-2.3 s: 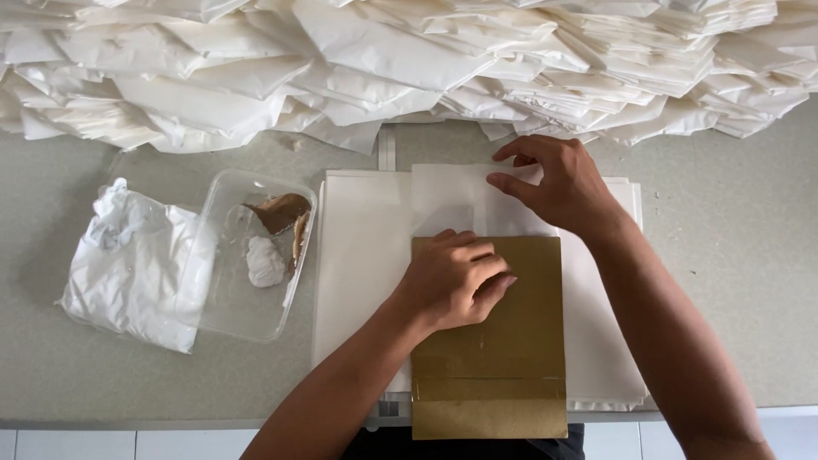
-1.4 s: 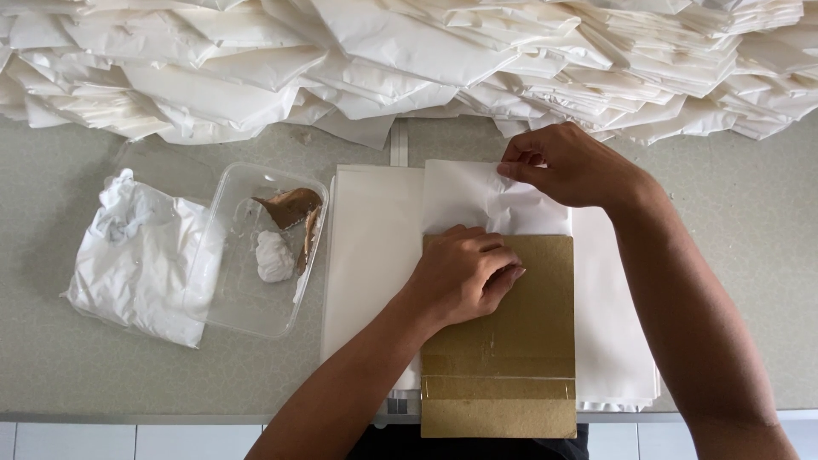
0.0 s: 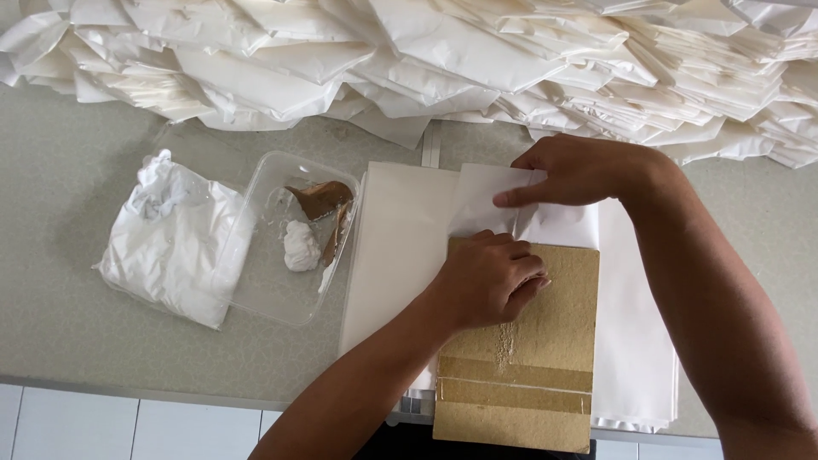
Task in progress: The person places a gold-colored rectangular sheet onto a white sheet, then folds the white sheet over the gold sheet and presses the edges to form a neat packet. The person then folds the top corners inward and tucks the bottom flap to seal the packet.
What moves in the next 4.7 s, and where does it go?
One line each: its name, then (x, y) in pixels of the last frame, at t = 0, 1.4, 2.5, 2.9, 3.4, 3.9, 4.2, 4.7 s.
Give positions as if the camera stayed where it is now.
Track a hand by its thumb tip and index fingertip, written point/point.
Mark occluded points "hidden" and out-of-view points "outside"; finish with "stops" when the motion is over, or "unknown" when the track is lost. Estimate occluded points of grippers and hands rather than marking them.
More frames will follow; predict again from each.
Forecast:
white paper sheet: (521, 211) (512, 176) (502, 182) (525, 176) (531, 177) (530, 176) (529, 177) (524, 170)
gold rectangular cardboard sheet: (518, 344) (516, 308) stops
left hand: (539, 282)/(536, 278) (537, 281)/(533, 272) (486, 214)/(477, 203) (479, 209)/(476, 209) (484, 213)/(481, 207) (485, 212)/(482, 206) (477, 206)/(480, 208) (472, 196)/(476, 202)
right hand: (493, 199)/(516, 208) (530, 201)/(525, 171) (507, 186)/(515, 169) (600, 178)/(619, 176) (586, 198)/(604, 195) (579, 203)/(586, 200) (586, 196)/(585, 196) (567, 212)/(585, 201)

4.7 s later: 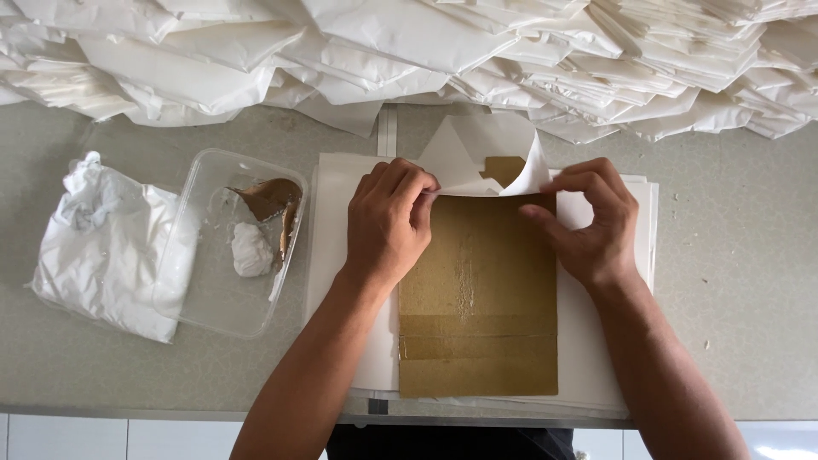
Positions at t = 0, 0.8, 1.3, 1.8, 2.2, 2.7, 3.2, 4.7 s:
white paper sheet: (483, 157) (480, 182) (480, 188) (478, 191) stops
left hand: (429, 188)/(432, 194) (453, 213)/(458, 218) (462, 225)/(461, 237) (476, 251)/(472, 259) (473, 265)/(469, 271) (471, 249)/(469, 260) (455, 223)/(460, 221) (469, 268)/(484, 151)
right hand: (531, 200)/(550, 188) (527, 211)/(523, 204) (516, 223)/(512, 214) (519, 222)/(516, 220) (512, 229)/(512, 221) (501, 225)/(503, 213) (494, 226)/(499, 208) (538, 209)/(546, 194)

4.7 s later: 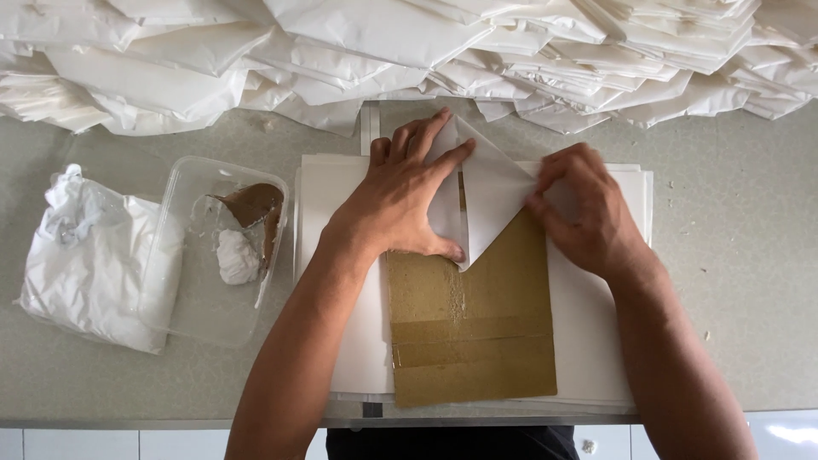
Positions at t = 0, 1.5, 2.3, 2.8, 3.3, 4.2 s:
left hand: (460, 267)/(471, 146) (389, 206)/(408, 150) (460, 262)/(463, 192) (460, 263)/(460, 194) stops
right hand: (530, 204)/(537, 188) (487, 214)/(475, 184) (499, 202)/(499, 164) (506, 172)/(492, 146) (479, 150)/(463, 124) (482, 156)/(449, 129)

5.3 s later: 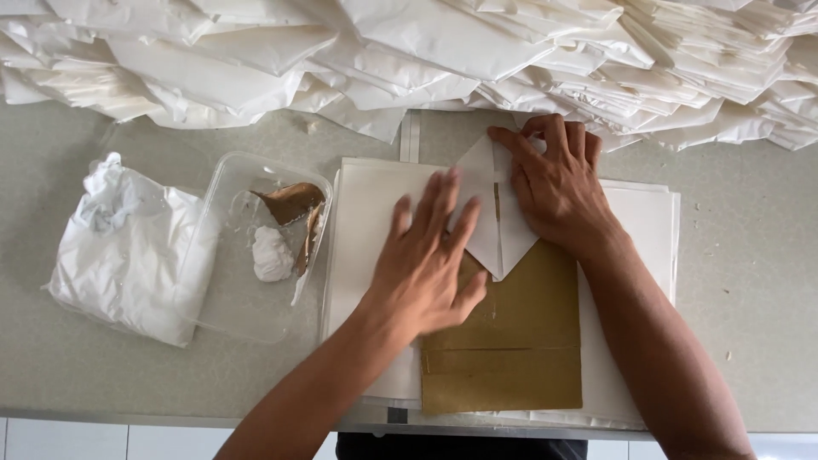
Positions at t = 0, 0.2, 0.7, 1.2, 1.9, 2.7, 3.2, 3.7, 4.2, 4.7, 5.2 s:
white paper sheet: (496, 204) (496, 205) (499, 206) (501, 205) (502, 214) (507, 209) (511, 217) (503, 215) stops
left hand: (479, 280)/(476, 202) (481, 303)/(455, 220) (507, 252)/(523, 194) (505, 262)/(516, 200) (508, 264)/(520, 202) (509, 264)/(518, 205) (507, 267)/(517, 206) (508, 262)/(497, 198) (471, 216)/(492, 182) (470, 221)/(491, 198) (470, 216)/(474, 202)
right hand: (521, 164)/(496, 134) (520, 167)/(495, 131) (522, 165)/(507, 122) (510, 167)/(495, 130) (508, 154)/(506, 127) (509, 154)/(503, 123) (511, 157)/(505, 153) (509, 172)/(503, 167) (510, 211)/(497, 210) (505, 195)/(494, 172) (510, 200)/(500, 193)

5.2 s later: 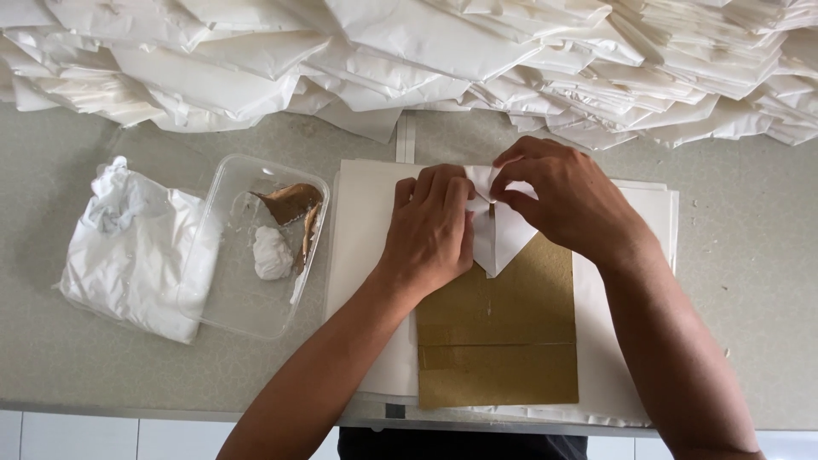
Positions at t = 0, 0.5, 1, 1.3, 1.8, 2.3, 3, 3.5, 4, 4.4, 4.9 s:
white paper sheet: (496, 216) (496, 216) (495, 218) (496, 217) (486, 223) (509, 211) (509, 213) (508, 212) (499, 253) (502, 215) (500, 217)
brown cardboard glue spreader: (309, 234) (309, 234) (309, 234) (309, 234) (309, 234) (309, 234) (276, 229) (272, 242) (473, 210) (543, 238) (520, 247)
left hand: (465, 214)/(469, 200) (468, 215)/(466, 188) (465, 217)/(484, 192) (464, 219)/(486, 193) (464, 221)/(491, 211) (483, 223)/(488, 206) (480, 211)/(497, 202) (479, 213)/(494, 198) (480, 218)/(481, 219) (471, 223)/(487, 210) (471, 223)/(491, 210)
right hand: (504, 199)/(494, 192) (505, 185)/(499, 186) (492, 184)/(488, 168) (514, 195)/(509, 178) (484, 198)/(476, 166) (316, 230)/(306, 227) (270, 226)/(269, 227) (280, 239)/(271, 235) (472, 234)/(466, 219) (540, 249)/(553, 243) (519, 240)/(498, 236)

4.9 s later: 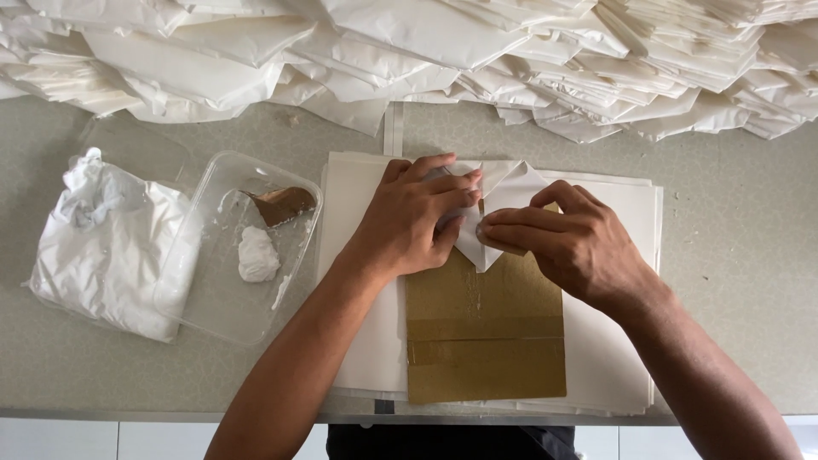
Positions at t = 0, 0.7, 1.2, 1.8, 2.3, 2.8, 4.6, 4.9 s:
brown cardboard glue spreader: (506, 239) (506, 281) (497, 276) (498, 281) (488, 261) (315, 252) (274, 256) (274, 256)
left hand: (458, 214)/(478, 202) (451, 215)/(473, 201) (443, 219)/(470, 205) (444, 219)/(470, 206) (443, 219)/(469, 205) (398, 165)/(398, 174) (437, 220)/(461, 202) (437, 220)/(448, 217)
right hand: (505, 231)/(484, 227) (502, 268)/(484, 274) (510, 273)/(482, 278) (514, 275)/(491, 283) (498, 248)/(487, 260) (333, 237)/(314, 243) (650, 434)/(671, 417) (492, 243)/(513, 239)

